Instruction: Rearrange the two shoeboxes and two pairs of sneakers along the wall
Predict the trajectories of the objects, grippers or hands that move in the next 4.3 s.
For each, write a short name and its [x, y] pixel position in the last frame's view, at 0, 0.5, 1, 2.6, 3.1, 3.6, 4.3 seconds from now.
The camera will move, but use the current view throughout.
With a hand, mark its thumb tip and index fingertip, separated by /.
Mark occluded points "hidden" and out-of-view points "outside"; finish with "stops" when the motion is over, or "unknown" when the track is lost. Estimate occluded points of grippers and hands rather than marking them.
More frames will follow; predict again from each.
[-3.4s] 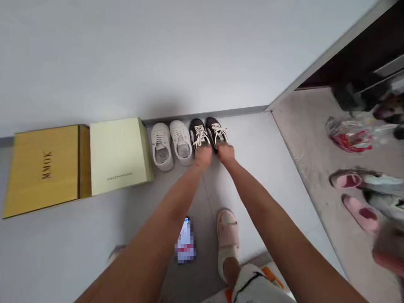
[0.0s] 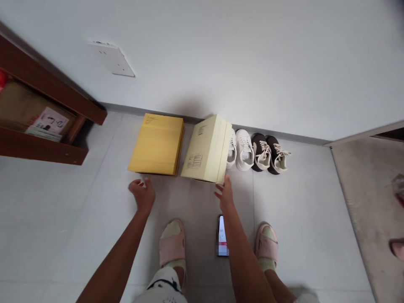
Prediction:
black sneaker with cream laces: [261, 151] [261, 151] [261, 151] [261, 151] [269, 148] [273, 156] [268, 158]
black sneaker with cream laces: [276, 155] [276, 155] [276, 155] [278, 150] [289, 155] [286, 159] [285, 159]
left hand: [152, 180]/[148, 178] [152, 162]/[137, 163] unknown
right hand: [218, 177]/[218, 176] [210, 170]/[212, 163] [247, 162]/[247, 157] [270, 168]/[269, 164] [298, 164]/[294, 171] [296, 171]/[295, 168] [205, 201]/[198, 193]

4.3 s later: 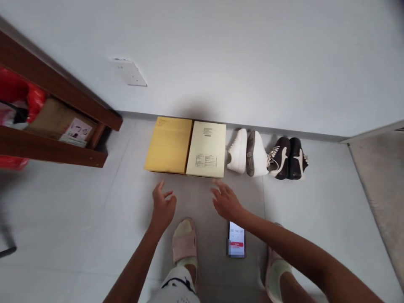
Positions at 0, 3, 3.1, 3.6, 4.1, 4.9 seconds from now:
yellow MMOK shoebox: [169, 146] [161, 144] [162, 143] [167, 143] [174, 141] [166, 143]
left hand: [172, 195]/[163, 182] [135, 158]/[137, 160] [135, 158]/[139, 159] [142, 158]/[150, 161] [163, 165]/[165, 164] [144, 158]/[143, 158]
right hand: [215, 201]/[208, 192] [170, 159]/[180, 156] [162, 158]/[176, 153] [166, 158]/[179, 147] [177, 157]/[187, 148] [172, 159]/[180, 155]

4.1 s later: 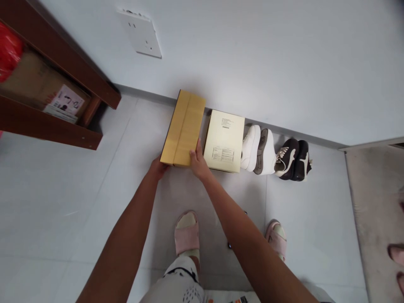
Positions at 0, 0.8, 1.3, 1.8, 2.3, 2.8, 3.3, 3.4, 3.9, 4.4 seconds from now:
yellow MMOK shoebox: [184, 129] [174, 130] stops
pale cream shoebox: [224, 141] [224, 141] [224, 141] [224, 141] [224, 142] [220, 142] [220, 139] [219, 137] [218, 134] [226, 136]
left hand: [169, 154]/[170, 153] [149, 144]/[147, 144] [155, 142]/[151, 139] [155, 143]/[145, 139] [208, 160]/[204, 152] unknown
right hand: [191, 148]/[198, 138] [183, 148]/[188, 145] [187, 151]/[188, 147] [195, 155]/[199, 147] [244, 167]/[243, 160] [235, 159]/[229, 163] [237, 159]/[230, 159] [233, 158]/[230, 156] [225, 156]/[226, 148] [239, 160]/[241, 150]

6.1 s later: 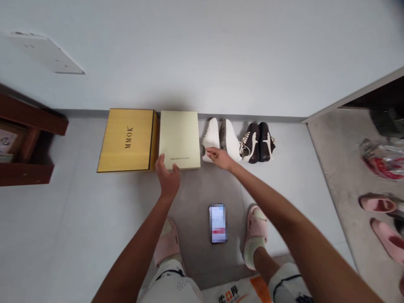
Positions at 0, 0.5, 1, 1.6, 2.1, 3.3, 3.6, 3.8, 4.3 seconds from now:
black sneaker with cream laces: [266, 141] [266, 141] [266, 141] [266, 141] [266, 141] [263, 140] [259, 138] [259, 138] [263, 138]
right hand: [207, 154]/[205, 151] [235, 163]/[236, 156] [231, 161]/[234, 158] [229, 159]/[229, 155] [227, 157]/[225, 155] [262, 160]/[262, 154] stops

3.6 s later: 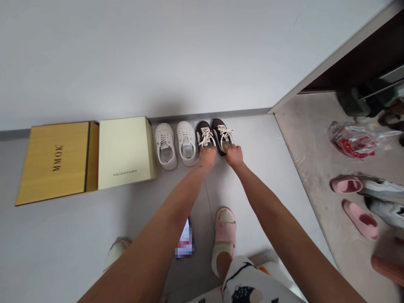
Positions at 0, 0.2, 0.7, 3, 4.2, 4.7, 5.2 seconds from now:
pale cream shoebox: [126, 152] [126, 152] [126, 152] [126, 152] [123, 151] [133, 150] [136, 158]
white sneaker: [165, 146] [165, 146] [165, 146] [176, 148] [173, 151] stops
white sneaker: [186, 142] [186, 142] [186, 142] [196, 146] stops
black sneaker with cream laces: [205, 138] [205, 138] [210, 145] stops
left hand: [212, 156]/[214, 153] [211, 156]/[213, 154] [214, 161]/[215, 162] [170, 163]/[172, 162] [125, 192]/[122, 177] [111, 178]/[116, 171] [125, 181]/[120, 174]
right hand: [225, 157]/[224, 152] [225, 155]/[221, 152] [222, 158]/[221, 153] [203, 163]/[202, 160] [153, 168]/[150, 169] [126, 163]/[141, 153] unknown

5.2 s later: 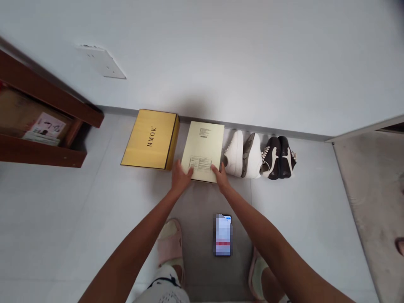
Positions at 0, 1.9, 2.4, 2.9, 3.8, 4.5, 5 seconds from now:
yellow MMOK shoebox: [151, 140] [158, 153] [158, 145] stops
left hand: [194, 168]/[189, 161] [134, 167]/[133, 166] [138, 162]/[136, 161] [138, 161]/[134, 160] [127, 184]/[123, 179] [120, 161]/[122, 160] [127, 150]/[139, 152]

